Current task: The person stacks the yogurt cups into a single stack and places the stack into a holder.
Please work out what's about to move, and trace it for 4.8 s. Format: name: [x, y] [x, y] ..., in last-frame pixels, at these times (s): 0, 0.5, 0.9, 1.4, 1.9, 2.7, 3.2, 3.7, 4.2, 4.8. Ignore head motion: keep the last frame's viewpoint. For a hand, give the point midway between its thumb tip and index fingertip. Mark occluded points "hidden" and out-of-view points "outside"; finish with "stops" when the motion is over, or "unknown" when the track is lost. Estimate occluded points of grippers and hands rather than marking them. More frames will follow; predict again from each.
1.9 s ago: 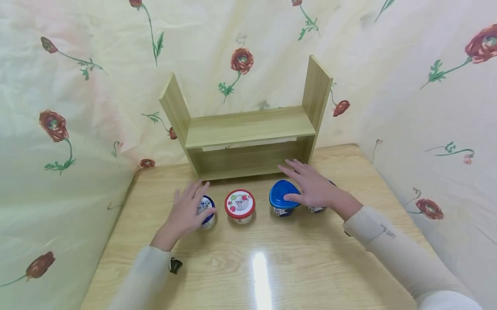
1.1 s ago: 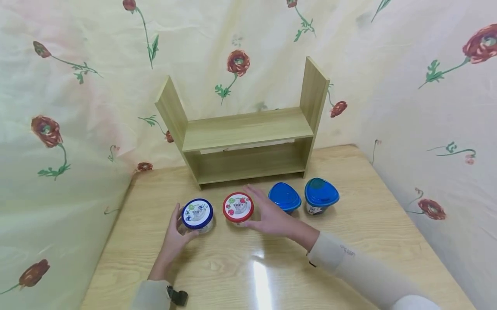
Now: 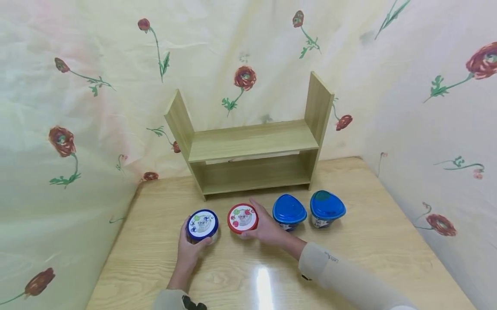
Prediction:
yogurt cup with round red-rimmed lid: [243, 220] [242, 220] [243, 219] [242, 219] [238, 217] [225, 208] [213, 204] [199, 208] [196, 213] [196, 213]
right hand: [252, 216] [252, 217] [251, 218] [251, 217] [247, 214] [233, 205] [221, 200] [207, 203] [204, 207] [203, 208]

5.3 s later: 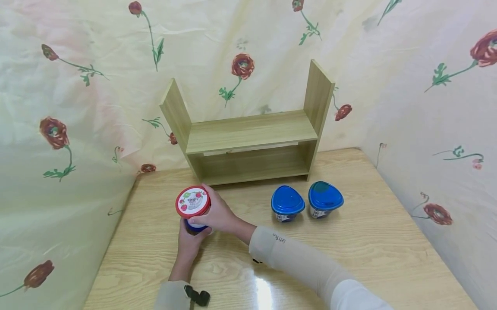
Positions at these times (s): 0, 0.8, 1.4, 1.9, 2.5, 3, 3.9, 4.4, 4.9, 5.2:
blackberry yogurt cup with blue triangular lid: [287, 203] [287, 203] [287, 203] [287, 203] [284, 204] [282, 204] [279, 207] stops
right hand: [204, 201] [235, 201] [276, 190] [289, 190] [288, 191] [287, 195] [286, 200] stops

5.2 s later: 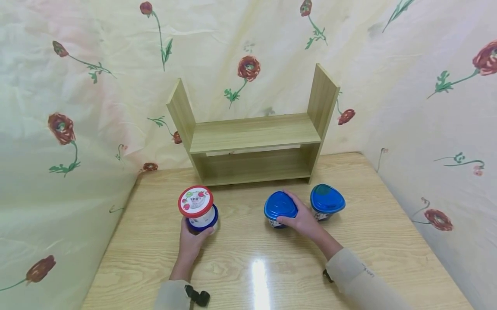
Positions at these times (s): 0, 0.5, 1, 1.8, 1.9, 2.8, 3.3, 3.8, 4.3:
blackberry yogurt cup with blue triangular lid: [280, 209] [278, 208] [277, 207] [260, 191] [258, 189] [225, 178] [205, 176] [190, 181] [189, 185]

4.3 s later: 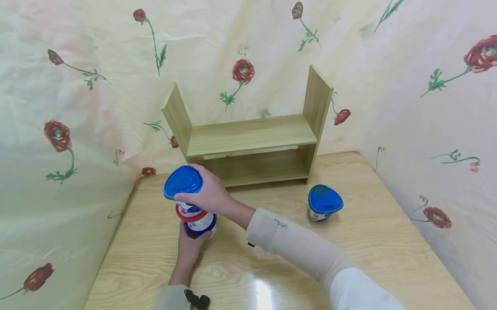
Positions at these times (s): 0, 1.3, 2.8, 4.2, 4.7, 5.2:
right hand: [190, 179] [201, 176] [334, 192] [330, 195] [331, 195] [331, 190]

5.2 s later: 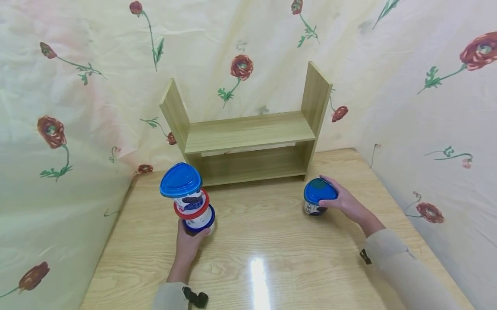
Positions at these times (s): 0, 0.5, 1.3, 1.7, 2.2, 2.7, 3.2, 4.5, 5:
blackberry yogurt cup with green-patched blue lid: [318, 195] [312, 187] [287, 174] [276, 164] [249, 155] [213, 148] [188, 144] [168, 156] [168, 157]
right hand: [328, 187] [321, 179] [294, 162] [282, 152] [253, 141] [218, 131] [191, 128] [172, 140] [231, 141]

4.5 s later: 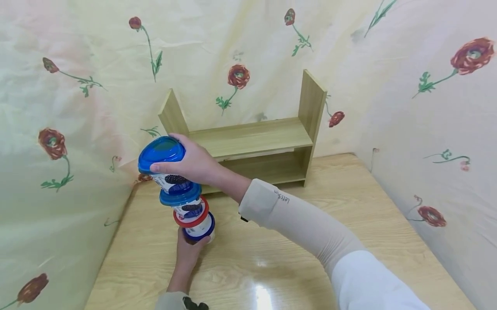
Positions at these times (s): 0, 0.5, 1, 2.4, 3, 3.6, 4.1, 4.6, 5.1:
yogurt cup with round navy-rimmed lid: [200, 234] [200, 235] [200, 235] [203, 233] [215, 222] [223, 208] [231, 199] [235, 190] [243, 179]
yogurt cup with round red-rimmed lid: [195, 222] [195, 222] [195, 222] [196, 221] [209, 208] [219, 193] [226, 183] [231, 173] [240, 158]
blackberry yogurt cup with blue triangular lid: [185, 201] [185, 201] [185, 201] [189, 194] [204, 181] [216, 166] [224, 155] [230, 141] [239, 123]
blackberry yogurt cup with green-patched blue lid: [167, 164] [167, 164] [167, 164] [167, 163] [184, 148] [199, 127] [207, 115] [214, 94] [225, 71]
left hand: [205, 226] [205, 226] [205, 226] [207, 224] [219, 211] [228, 197] [237, 189] [241, 180] [248, 166]
right hand: [170, 148] [228, 148] [326, 135] [316, 133] stops

